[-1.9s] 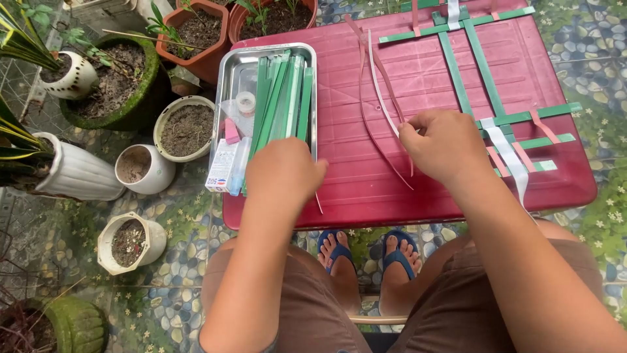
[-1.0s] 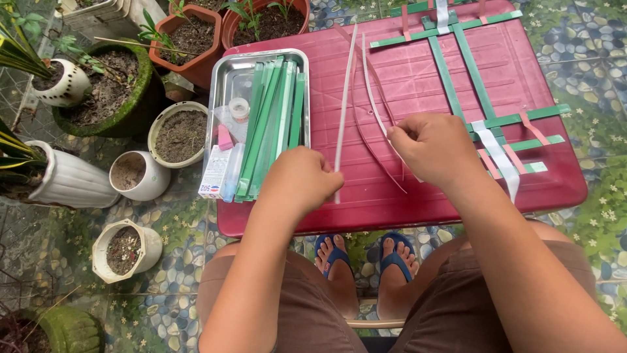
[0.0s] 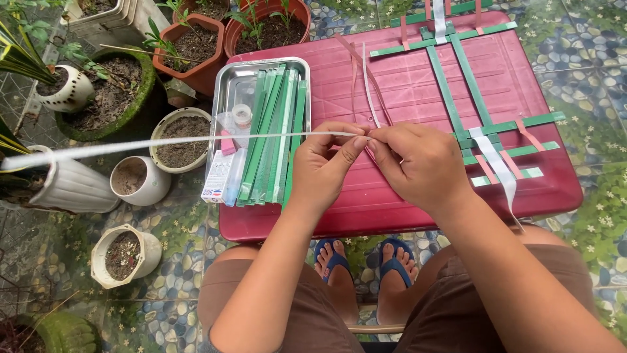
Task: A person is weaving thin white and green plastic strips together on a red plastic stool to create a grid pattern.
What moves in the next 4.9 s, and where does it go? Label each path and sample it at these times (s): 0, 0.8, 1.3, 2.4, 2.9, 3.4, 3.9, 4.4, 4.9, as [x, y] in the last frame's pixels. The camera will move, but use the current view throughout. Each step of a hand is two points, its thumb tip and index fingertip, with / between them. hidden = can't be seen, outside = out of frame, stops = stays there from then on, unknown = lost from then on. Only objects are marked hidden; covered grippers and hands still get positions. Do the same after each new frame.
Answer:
thin translucent white plastic strip: [235, 137] [294, 214] [251, 161] [299, 216] [261, 113] [268, 144] [312, 191] [288, 142] [291, 144]
left hand: [366, 136]/[362, 129] [375, 143]/[373, 135] [367, 138]/[366, 135] [372, 143]/[372, 138] [363, 139]/[367, 142] [364, 143]/[365, 143] [373, 144]/[373, 137] [373, 142]/[373, 137] [367, 142]/[368, 140]
right hand: [370, 136]/[367, 138] [378, 141]/[379, 150] [371, 139]/[369, 143] [377, 143]/[374, 158] [370, 145]/[371, 158] [376, 142]/[375, 155] [377, 141]/[373, 156] [374, 142]/[371, 152] [373, 139]/[370, 149]

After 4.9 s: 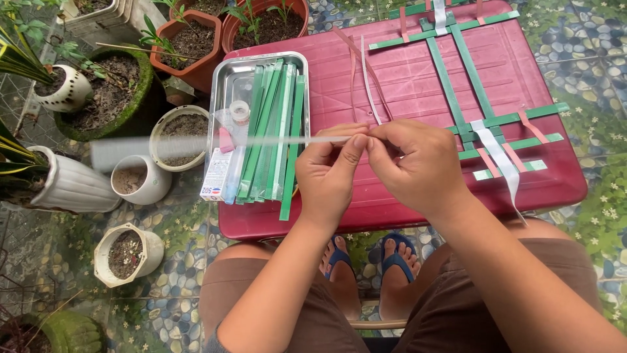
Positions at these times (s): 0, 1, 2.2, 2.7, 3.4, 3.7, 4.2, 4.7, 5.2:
thin translucent white plastic strip: [289, 140] [305, 131] [318, 130] [319, 129] [336, 160] [332, 125] [350, 152] [355, 157] [347, 132]

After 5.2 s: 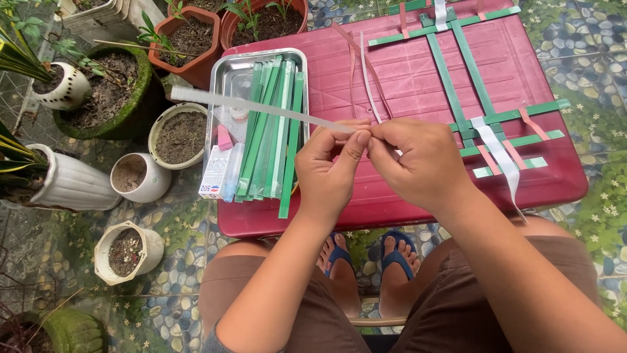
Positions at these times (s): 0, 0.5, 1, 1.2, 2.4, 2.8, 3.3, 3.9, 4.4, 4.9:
thin translucent white plastic strip: [345, 128] [344, 128] [353, 135] [360, 144] [357, 131] [360, 131] [362, 131] [368, 139] [368, 133] [366, 133]

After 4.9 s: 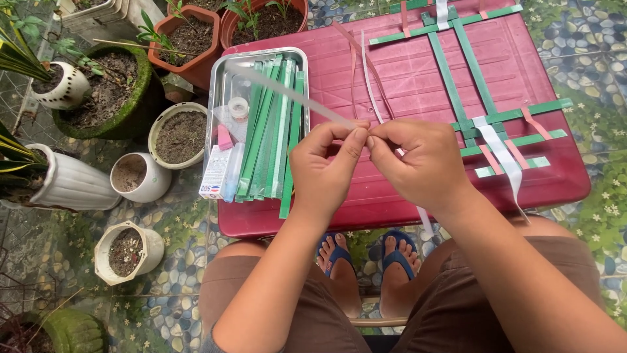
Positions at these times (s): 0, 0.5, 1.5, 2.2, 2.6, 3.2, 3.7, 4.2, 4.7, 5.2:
thin translucent white plastic strip: [366, 133] [366, 135] [382, 123] [382, 124] [380, 128] [377, 124] [364, 132] [372, 134] [365, 132] [376, 135]
right hand: [373, 136]/[366, 149] [371, 136]/[364, 147] [386, 122]/[376, 131] [385, 126]/[378, 137] [382, 129]/[375, 141] [378, 126]/[369, 132] [363, 133]/[358, 142] [371, 131]/[371, 143] [366, 133]/[363, 144] [373, 133]/[371, 143]

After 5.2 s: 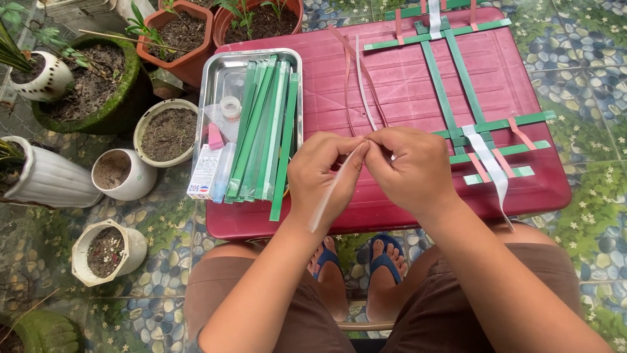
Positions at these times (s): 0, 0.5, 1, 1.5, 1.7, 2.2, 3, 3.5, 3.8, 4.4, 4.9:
thin translucent white plastic strip: [370, 141] [368, 140] [375, 143] [376, 142] [378, 145] [380, 146] [384, 152] [390, 157] [386, 156] [393, 160] [393, 161]
left hand: [365, 144]/[366, 142] [358, 137]/[358, 136] [368, 144]/[368, 143] [359, 137]/[356, 142] [365, 143]/[367, 146] [356, 138]/[355, 147] [358, 139]/[361, 149] [364, 144]/[366, 148] [350, 137]/[351, 147] [360, 140]/[364, 143] [357, 139]/[359, 147]

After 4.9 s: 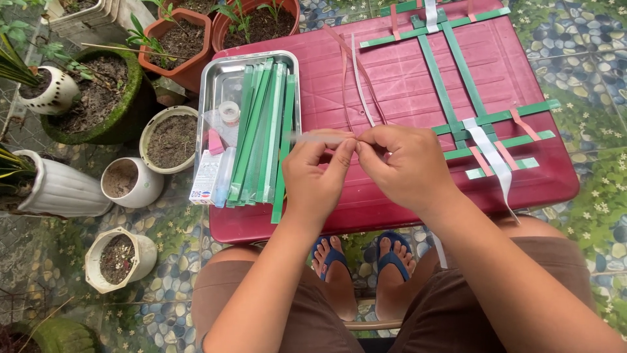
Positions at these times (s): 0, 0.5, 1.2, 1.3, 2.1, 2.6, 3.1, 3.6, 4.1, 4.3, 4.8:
thin translucent white plastic strip: [388, 159] [387, 163] [390, 166] [392, 167] [393, 175] [395, 180] [397, 188] [404, 187] [409, 197] stops

